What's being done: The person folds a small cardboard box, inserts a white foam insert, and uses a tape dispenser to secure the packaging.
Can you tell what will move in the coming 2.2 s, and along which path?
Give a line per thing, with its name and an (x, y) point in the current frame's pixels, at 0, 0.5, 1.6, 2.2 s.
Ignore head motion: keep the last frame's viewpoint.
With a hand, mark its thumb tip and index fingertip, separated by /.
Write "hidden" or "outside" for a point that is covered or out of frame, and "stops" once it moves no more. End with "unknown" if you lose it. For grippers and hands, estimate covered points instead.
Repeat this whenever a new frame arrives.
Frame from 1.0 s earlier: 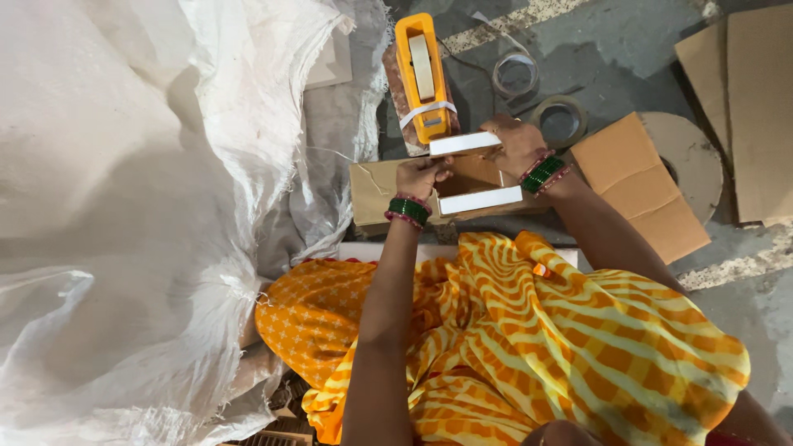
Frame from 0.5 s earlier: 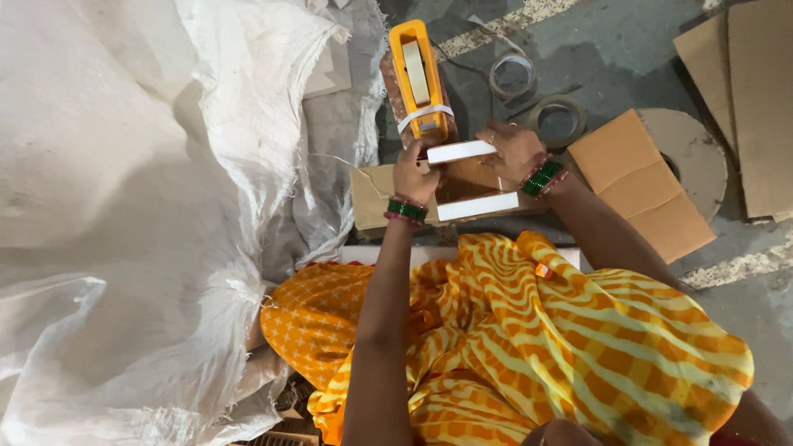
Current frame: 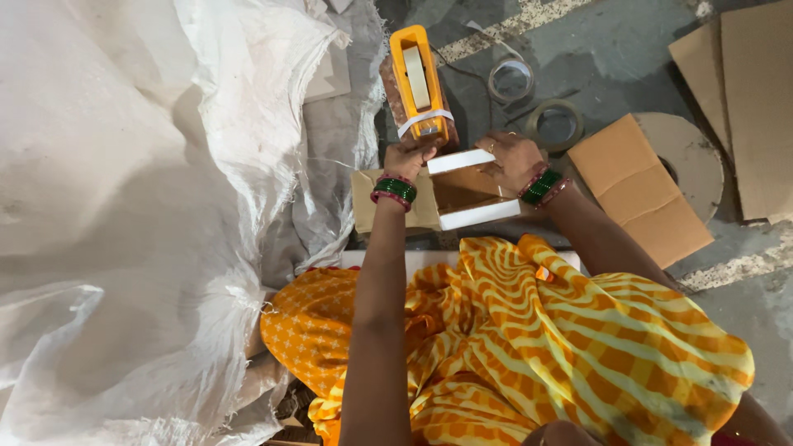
small folded cardboard box with white foam insert: (472, 190) (474, 206) (435, 187) (438, 189)
left hand: (437, 148)/(433, 139) (446, 164)/(437, 154) (368, 214)/(377, 198) (434, 238)/(395, 212)
right hand: (481, 167)/(478, 145) (487, 179)/(477, 160) (481, 192)/(481, 168) (475, 230)/(487, 195)

